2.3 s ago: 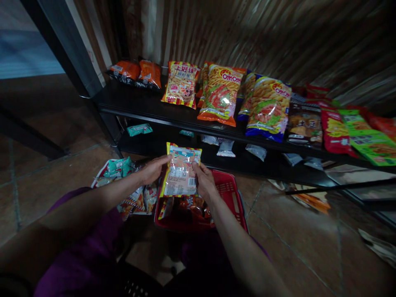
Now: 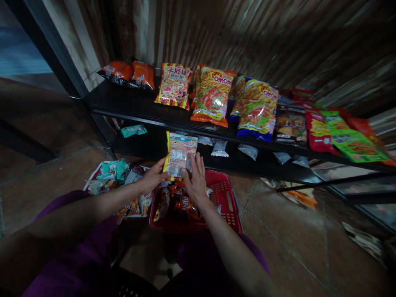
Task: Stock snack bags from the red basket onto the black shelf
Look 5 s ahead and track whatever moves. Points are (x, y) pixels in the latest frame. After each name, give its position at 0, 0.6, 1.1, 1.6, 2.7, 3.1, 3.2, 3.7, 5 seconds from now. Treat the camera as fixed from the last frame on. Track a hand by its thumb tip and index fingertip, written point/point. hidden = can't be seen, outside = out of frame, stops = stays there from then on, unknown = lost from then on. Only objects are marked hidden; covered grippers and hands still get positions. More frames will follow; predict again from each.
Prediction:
yellow and red striped snack bag: (180, 156) (178, 157) (180, 160) (183, 162) (178, 159) (175, 161) (170, 164) (171, 135) (170, 85)
left hand: (173, 175)/(173, 156) (175, 181)/(173, 158) (176, 182)/(180, 164) (165, 168)/(167, 156) (166, 174)/(169, 162) (160, 172)/(164, 160) (159, 172)/(162, 162) (155, 149)/(153, 129) (158, 100)/(152, 83)
right hand: (185, 169)/(191, 153) (182, 168)/(187, 155) (183, 168)/(183, 157) (191, 171)/(185, 164) (186, 169)/(185, 163) (182, 171)/(179, 159) (179, 173)/(176, 161) (177, 151)/(182, 137) (203, 36)/(204, 38)

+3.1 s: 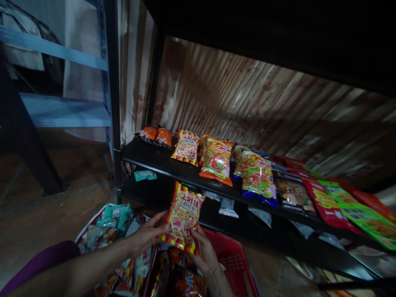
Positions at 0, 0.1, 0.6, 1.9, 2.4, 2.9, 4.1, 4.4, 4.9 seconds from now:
yellow and red striped snack bag: (184, 217) (179, 220) (184, 191) (186, 152) (190, 145) (189, 147) (188, 152) stops
left hand: (170, 228)/(173, 214) (169, 227)/(172, 216) (171, 203)/(169, 182) (177, 162)/(173, 148) (184, 154)/(179, 143) (181, 157)/(177, 147) unknown
right hand: (190, 230)/(188, 215) (188, 232)/(185, 217) (189, 207)/(192, 194) (209, 130)/(209, 130) unknown

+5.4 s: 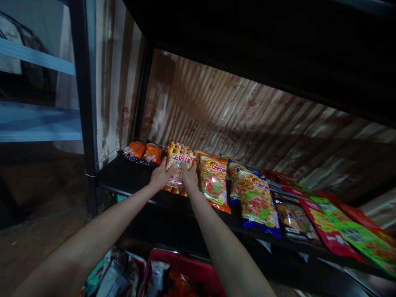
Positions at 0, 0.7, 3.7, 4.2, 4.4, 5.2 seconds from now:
left hand: (174, 166)/(165, 158) (173, 164)/(165, 158) outside outside/(160, 292) (163, 294)/outside outside
right hand: (184, 162)/(195, 162) (184, 162)/(195, 163) outside outside (189, 282)/(186, 284) (185, 271)/(185, 285)

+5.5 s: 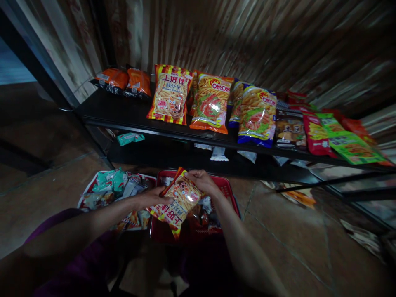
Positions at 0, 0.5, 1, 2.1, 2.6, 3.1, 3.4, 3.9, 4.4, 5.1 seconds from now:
yellow and red striped snack bag: (177, 202) (176, 198) (178, 178) (165, 179) (174, 181) (174, 177) (174, 178) (171, 179) (171, 177) (178, 172)
left hand: (173, 201)/(176, 196) (170, 191)/(171, 188) (157, 171)/(164, 174) (163, 174)/(162, 163) (169, 171)/(170, 163) (170, 165)/(170, 163) (166, 163)/(168, 162) (165, 160)/(165, 165) (162, 157)/(162, 165) (172, 172)/(172, 167)
right hand: (184, 174)/(185, 181) (189, 173)/(189, 178) (193, 184)/(196, 189) (190, 181)/(192, 172) (189, 165)/(188, 165) (192, 163)/(190, 164) (192, 162)/(188, 163) (192, 161)/(187, 164) (184, 166)/(181, 164) (191, 163)/(189, 162)

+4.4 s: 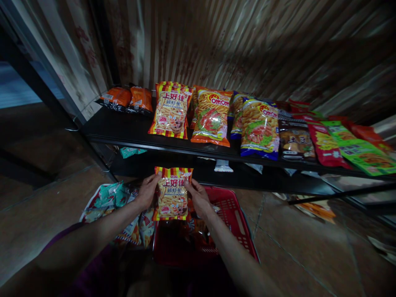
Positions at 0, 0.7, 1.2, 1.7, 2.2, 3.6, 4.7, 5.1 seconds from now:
yellow and red striped snack bag: (173, 194) (179, 188) (174, 185) (174, 188) (169, 185) stops
left hand: (163, 173)/(163, 181) (174, 189)/(174, 182) (169, 182)/(169, 179) (168, 181)/(173, 181) (161, 179)/(167, 180) (166, 184)/(170, 182) (168, 185)/(171, 181) (169, 187)/(168, 180)
right hand: (185, 182)/(183, 179) (193, 178)/(191, 177) (186, 187)/(185, 179) (187, 193)/(185, 183) (184, 204)/(182, 190) (177, 204)/(178, 204) (172, 207)/(177, 207) (182, 198)/(188, 188)

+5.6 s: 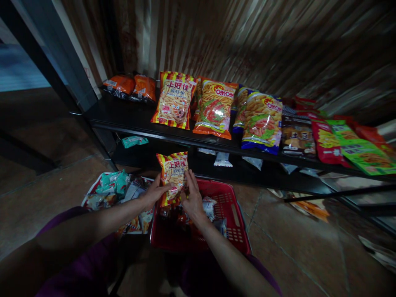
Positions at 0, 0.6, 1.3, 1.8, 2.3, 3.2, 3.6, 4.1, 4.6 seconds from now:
yellow and red striped snack bag: (173, 178) (177, 180) (183, 180) (176, 186) (170, 186) (178, 183) (181, 182) stops
left hand: (175, 184)/(170, 173) (174, 187)/(173, 174) (169, 181)/(174, 173) (167, 168)/(171, 171) (165, 166)/(165, 169) (173, 184)/(174, 177) (173, 186)/(174, 182) (170, 184)/(172, 176) (170, 185)/(170, 188)
right hand: (184, 192)/(185, 171) (175, 186)/(182, 172) (185, 184)/(185, 176) (184, 190)/(179, 186) (182, 181)/(180, 179) unknown

